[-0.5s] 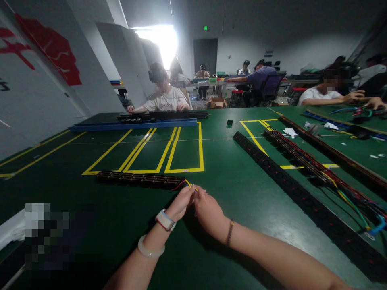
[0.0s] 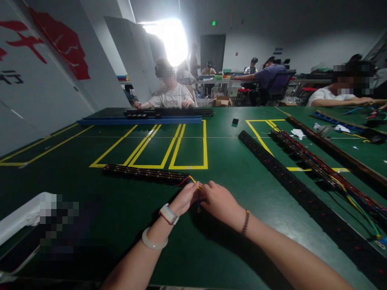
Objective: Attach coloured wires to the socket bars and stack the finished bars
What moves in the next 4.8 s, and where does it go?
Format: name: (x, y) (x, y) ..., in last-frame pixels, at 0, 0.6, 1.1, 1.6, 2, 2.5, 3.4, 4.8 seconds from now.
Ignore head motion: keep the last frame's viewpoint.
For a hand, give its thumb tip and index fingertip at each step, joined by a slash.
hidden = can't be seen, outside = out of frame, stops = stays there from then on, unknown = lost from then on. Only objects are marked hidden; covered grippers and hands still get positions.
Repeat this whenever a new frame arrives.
left hand: (201, 183)/(202, 186) (201, 184)/(203, 185) (200, 180)/(203, 186) (198, 181)/(198, 189) (199, 181)/(205, 188) (200, 182)/(204, 185) (202, 186)/(206, 181) (201, 193)/(192, 201)
right hand: (204, 202)/(203, 191) (214, 202)/(209, 188) (213, 196)/(207, 190) (219, 171)/(220, 172) (220, 173)/(222, 174) (200, 197)/(194, 194) (173, 178)/(173, 173) (207, 179)/(207, 179)

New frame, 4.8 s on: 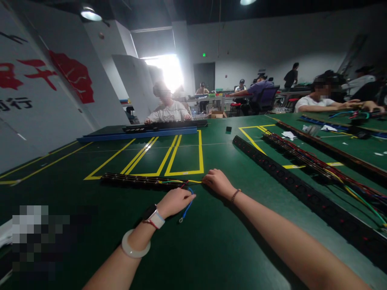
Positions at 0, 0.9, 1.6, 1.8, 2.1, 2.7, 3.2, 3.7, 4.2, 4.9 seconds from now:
left hand: (196, 194)/(187, 205) (180, 176)/(182, 181) (196, 195)/(190, 195) (196, 194)/(190, 200) (196, 188)/(196, 195) (196, 189)/(200, 192) (196, 189)/(199, 193) (196, 188)/(197, 195) (195, 188)/(195, 196) (196, 191)/(200, 189)
right hand: (203, 182)/(203, 182) (203, 184)/(203, 184) (197, 194)/(202, 187) (201, 196)/(201, 192) (204, 189)/(201, 190) (198, 203)/(192, 198) (194, 204)/(206, 203) (203, 198)/(211, 202) (210, 179)/(213, 179) (193, 204)/(191, 201)

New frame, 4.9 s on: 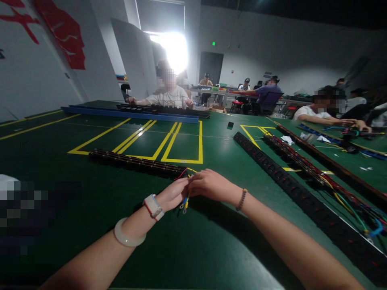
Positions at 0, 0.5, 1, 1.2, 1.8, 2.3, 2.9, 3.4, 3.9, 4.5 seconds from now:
left hand: (196, 181)/(200, 179) (196, 183)/(201, 179) (198, 182)/(202, 176) (199, 185)/(203, 177) (197, 180)/(196, 185) (193, 186)/(187, 190) (182, 164)/(179, 180) (182, 167)/(180, 179) (191, 181)/(186, 183) (195, 178)/(193, 185)
right hand: (192, 193)/(190, 190) (191, 171)/(187, 170) (171, 166)/(170, 168) (172, 168)/(167, 163) (206, 175)/(205, 175) (206, 175)/(205, 176) (206, 176)/(205, 176) (206, 176)/(205, 176) (206, 176)/(205, 177) (200, 185)/(202, 181)

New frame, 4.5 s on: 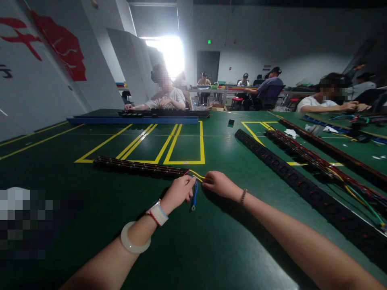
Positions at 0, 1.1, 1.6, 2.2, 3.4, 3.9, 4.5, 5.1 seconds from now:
left hand: (197, 179)/(196, 186) (198, 181)/(202, 183) (198, 180)/(201, 184) (197, 180)/(205, 182) (195, 182)/(204, 180) (201, 187)/(207, 179) (201, 189)/(205, 181) (199, 182)/(201, 188)
right hand: (203, 185)/(205, 182) (195, 192)/(193, 191) (201, 197)/(208, 202) (213, 171)/(218, 173) (201, 183)/(195, 181) (173, 170)/(174, 170) (172, 172)/(171, 166) (206, 179)/(206, 176)

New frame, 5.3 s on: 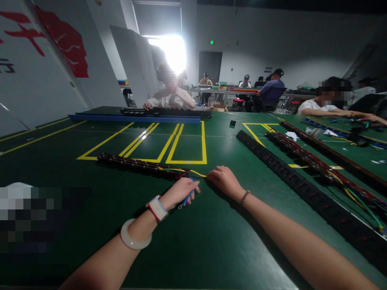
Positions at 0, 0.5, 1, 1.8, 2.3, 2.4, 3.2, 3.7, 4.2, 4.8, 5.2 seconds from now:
left hand: (200, 182)/(199, 192) (199, 187)/(193, 190) (191, 169)/(189, 187) (197, 181)/(191, 185) (199, 182)/(193, 189) (200, 182)/(195, 189) (203, 181)/(206, 184) (205, 180)/(207, 186) (203, 180)/(205, 185) (199, 178)/(202, 183) (198, 177)/(200, 183)
right hand: (209, 178)/(208, 177) (209, 177)/(209, 177) (210, 177)/(209, 177) (210, 177)/(209, 178) (207, 176)/(207, 179) (204, 179)/(207, 180) (210, 183)/(205, 182) (199, 201)/(195, 186) (201, 193)/(210, 197) (208, 195)/(210, 195) (219, 171)/(221, 171)

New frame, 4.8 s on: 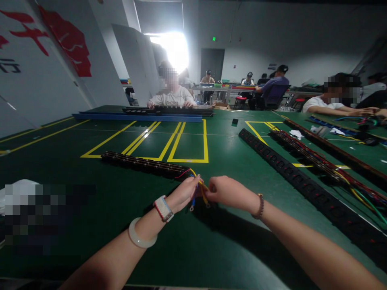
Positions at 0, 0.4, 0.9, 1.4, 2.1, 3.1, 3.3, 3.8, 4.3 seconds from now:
left hand: (201, 177)/(203, 181) (199, 175)/(202, 182) (201, 177)/(208, 183) (199, 178)/(204, 179) (205, 181)/(209, 176) (204, 182)/(200, 188) (202, 181)/(197, 186) (196, 182)/(194, 184) (191, 168)/(188, 180)
right hand: (209, 194)/(212, 194) (221, 170)/(223, 170) (218, 170)/(222, 169) (204, 191)/(196, 187) (176, 170)/(178, 171) (211, 177)/(211, 177) stops

